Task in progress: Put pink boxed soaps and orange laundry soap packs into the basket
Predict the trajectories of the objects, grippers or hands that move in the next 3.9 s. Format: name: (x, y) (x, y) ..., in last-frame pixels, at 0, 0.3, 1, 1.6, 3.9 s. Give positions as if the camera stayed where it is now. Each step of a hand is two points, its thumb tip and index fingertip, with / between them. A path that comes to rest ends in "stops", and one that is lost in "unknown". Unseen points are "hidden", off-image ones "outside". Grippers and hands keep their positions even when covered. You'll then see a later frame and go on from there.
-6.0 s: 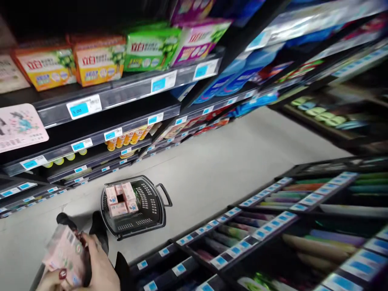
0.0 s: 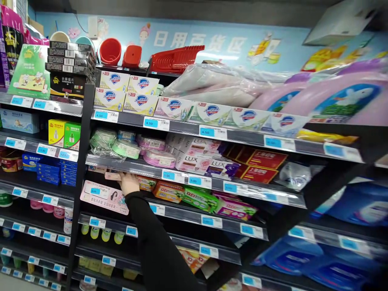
pink boxed soap: hidden (108, 223) outside (97, 287) (48, 281)
pink boxed soap: hidden (119, 187) (119, 187) (119, 187) (83, 244)
right hand: (119, 180)/(119, 173) (109, 228)/(113, 220) outside/(115, 279) outside/(113, 270) (81, 258)/(88, 222)

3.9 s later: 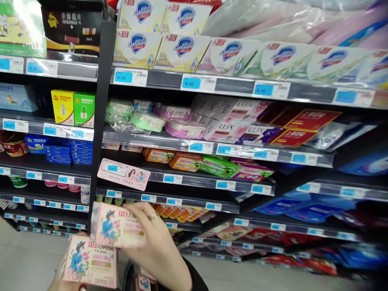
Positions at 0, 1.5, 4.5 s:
pink boxed soap: (91, 262) (68, 285) hidden
pink boxed soap: (118, 226) (75, 261) (63, 286)
left hand: (80, 269)/(85, 239) outside/(70, 243) outside/(59, 265)
right hand: (122, 242)/(122, 208) (88, 250)/(86, 241) (98, 223)/(90, 228)

